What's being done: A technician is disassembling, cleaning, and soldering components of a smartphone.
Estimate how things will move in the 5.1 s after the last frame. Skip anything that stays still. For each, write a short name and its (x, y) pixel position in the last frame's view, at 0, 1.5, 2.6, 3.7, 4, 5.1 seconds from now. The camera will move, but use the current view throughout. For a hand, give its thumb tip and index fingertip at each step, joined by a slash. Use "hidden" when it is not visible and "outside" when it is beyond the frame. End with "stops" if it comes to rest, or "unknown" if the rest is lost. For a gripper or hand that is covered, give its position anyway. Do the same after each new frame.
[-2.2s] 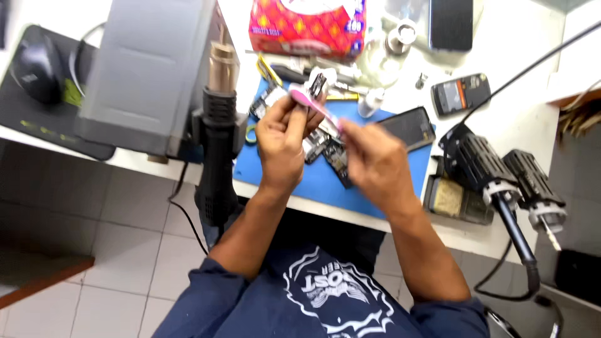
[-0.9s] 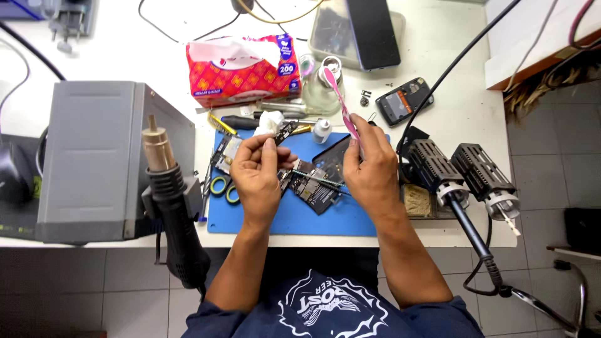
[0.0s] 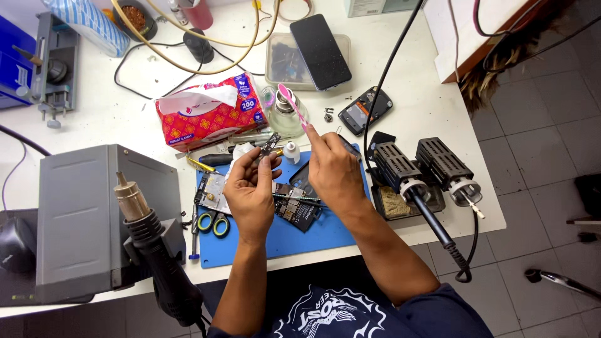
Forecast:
pink and white toothbrush: (301, 120) (260, 147) (255, 151) (261, 146) (266, 144) (286, 133)
small narrow black circuit board: (269, 146) (229, 141) (221, 156) (221, 158) (233, 166) (261, 167)
left hand: (267, 159)/(262, 149) (225, 148)/(228, 134) (217, 174)/(219, 158) (215, 179)/(219, 161) (226, 177)/(231, 163) (242, 179)/(263, 154)
right hand: (316, 147)/(307, 127) (278, 163)/(266, 152) (273, 169)/(261, 157) (278, 165)/(265, 153) (271, 168)/(266, 156) (268, 160)/(274, 174)

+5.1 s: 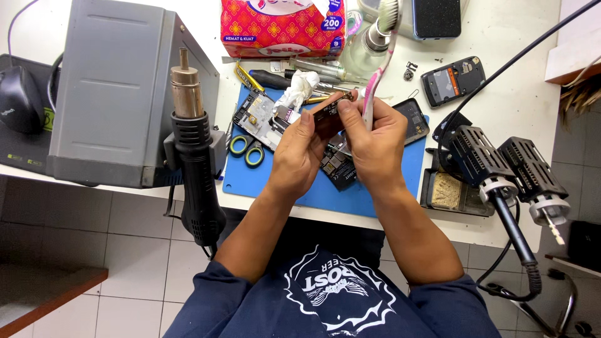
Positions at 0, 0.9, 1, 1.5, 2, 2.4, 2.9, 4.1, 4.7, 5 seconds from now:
pink and white toothbrush: (377, 75) (320, 98) (298, 126) (321, 99) (331, 102) (310, 113) (313, 110) (315, 113) (300, 131) (321, 101)
small narrow black circuit board: (333, 106) (280, 94) (283, 87) (281, 94) (285, 89) (279, 91) (276, 95) (272, 102) (277, 92) (278, 99)
left hand: (311, 112)/(341, 91) (258, 102)/(286, 69) (254, 104)/(283, 68) (257, 111)/(281, 74) (262, 105)/(285, 68) (258, 108)/(283, 70) (257, 107)/(280, 70) (249, 115)/(279, 75) stops
right hand: (342, 100)/(343, 119) (336, 121)/(327, 106) (318, 146)/(308, 131) (335, 123)/(328, 105) (340, 128)/(331, 110) (327, 134)/(314, 121) (326, 134)/(313, 122) (329, 134)/(318, 123) (317, 151)/(305, 140) (337, 124)/(326, 108)

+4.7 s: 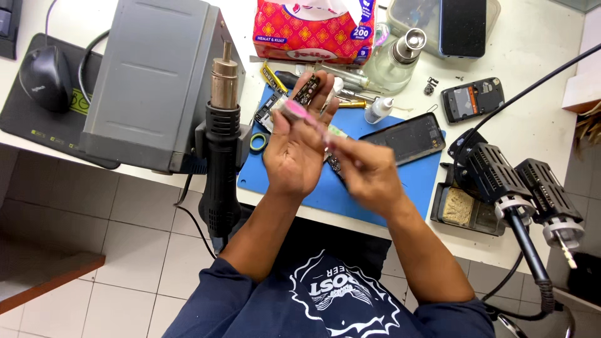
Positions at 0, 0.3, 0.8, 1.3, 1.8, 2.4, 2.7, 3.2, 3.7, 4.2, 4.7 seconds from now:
pink and white toothbrush: (323, 133) (348, 105) (348, 106) (349, 109) (347, 108) (344, 108) (329, 135) (393, 100) (376, 104) (347, 113) (327, 128)
small narrow black circuit board: (305, 93) (306, 100) (305, 100) (309, 100) (305, 102) (302, 106) (310, 95) (304, 102) (302, 98) (305, 99) (313, 97)
left hand: (274, 111)/(306, 74) (278, 110)/(308, 74) (281, 112)/(309, 78) (288, 114)/(309, 80) (281, 110)/(317, 77) (276, 116)/(311, 76) (276, 115)/(312, 76) (276, 117)/(309, 79) (271, 109)/(305, 89) (281, 104)/(308, 86) (280, 112)/(310, 90)
right hand: (337, 154)/(327, 142) (360, 129)/(352, 113) (360, 129)/(353, 111) (359, 131)/(351, 114) (354, 132)/(343, 118) (357, 130)/(345, 117) (345, 152)/(328, 143) (393, 127)/(385, 107) (382, 132)/(374, 117) (354, 134)/(346, 119) (341, 148)/(336, 137)

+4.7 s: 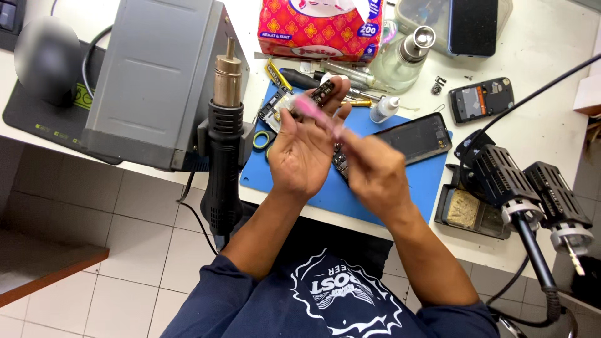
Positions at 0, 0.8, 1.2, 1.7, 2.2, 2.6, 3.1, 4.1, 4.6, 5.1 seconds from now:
pink and white toothbrush: (331, 127) (354, 111) (349, 118) (386, 105) (376, 106) (374, 106) (372, 108) (375, 115) (405, 109) (427, 139)
small narrow black circuit board: (317, 96) (309, 100) (305, 106) (311, 102) (309, 92) (309, 91) (304, 100) (321, 121) (357, 124) (359, 133)
left hand: (284, 110)/(314, 88) (286, 111)/(311, 75) (281, 116)/(299, 73) (278, 109)/(314, 80) (274, 89)/(316, 87) (276, 88)/(317, 87) (281, 97)/(310, 98) (314, 115)/(310, 106) (353, 119)/(350, 106) (357, 125)/(355, 108)
right hand: (345, 147)/(340, 136) (365, 133)/(358, 117) (359, 139)/(353, 122) (387, 133)/(377, 119) (383, 133)/(371, 121) (382, 134)/(372, 123) (380, 135)/(368, 124) (383, 135)/(382, 121) (401, 130)/(403, 122) (410, 155)/(425, 142)

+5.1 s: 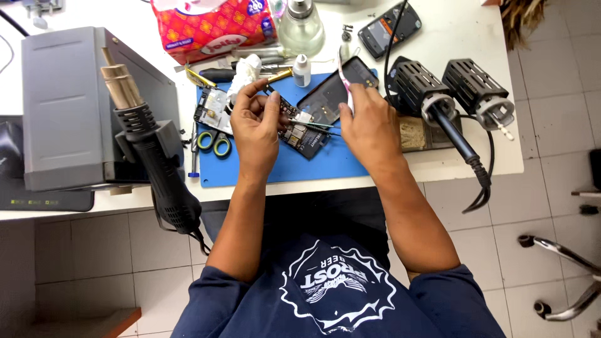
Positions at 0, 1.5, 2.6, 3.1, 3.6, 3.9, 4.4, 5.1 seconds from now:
pink and white toothbrush: (346, 84) (338, 136) stops
small narrow black circuit board: (281, 102) (235, 86) (250, 132) (259, 136) (260, 144) stops
clear flux syringe: (258, 54) (260, 60) (291, 56) (302, 64) (304, 76) (308, 79) (301, 82) (291, 92)
left hand: (274, 95)/(268, 82) (225, 87)/(220, 83) (241, 125)/(242, 119) (251, 127)/(252, 124) (252, 132)/(253, 128) (265, 150)/(258, 139) (273, 157)/(261, 135) (267, 157)/(256, 140)
right hand: (342, 106)/(350, 90) (281, 56)/(285, 64) (278, 80)/(297, 18) (290, 87)/(320, 24) (296, 88)/(315, 40) (299, 94)/(322, 47) (293, 97)/(311, 49) (287, 101)/(297, 59)

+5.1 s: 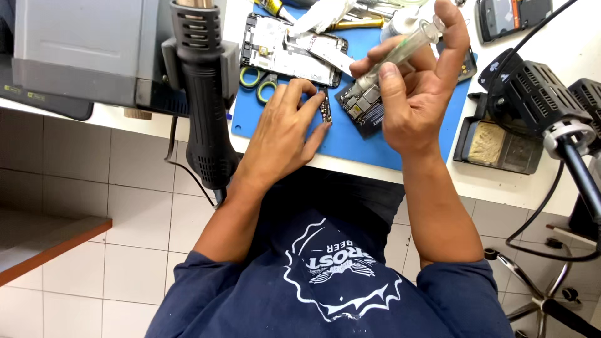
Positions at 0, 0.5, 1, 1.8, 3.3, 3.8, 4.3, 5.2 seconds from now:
clear flux syringe: (402, 52) (401, 60) (412, 59) (396, 73) (393, 76) (410, 60) (403, 66) (369, 56)
right hand: (388, 62)/(440, 9) (389, 70)/(437, 17) (461, 34)/(394, 57) (420, 52)/(375, 80) (417, 55)/(375, 79) (460, 53)/(392, 51) (391, 89)/(376, 40) (372, 73)/(386, 68)

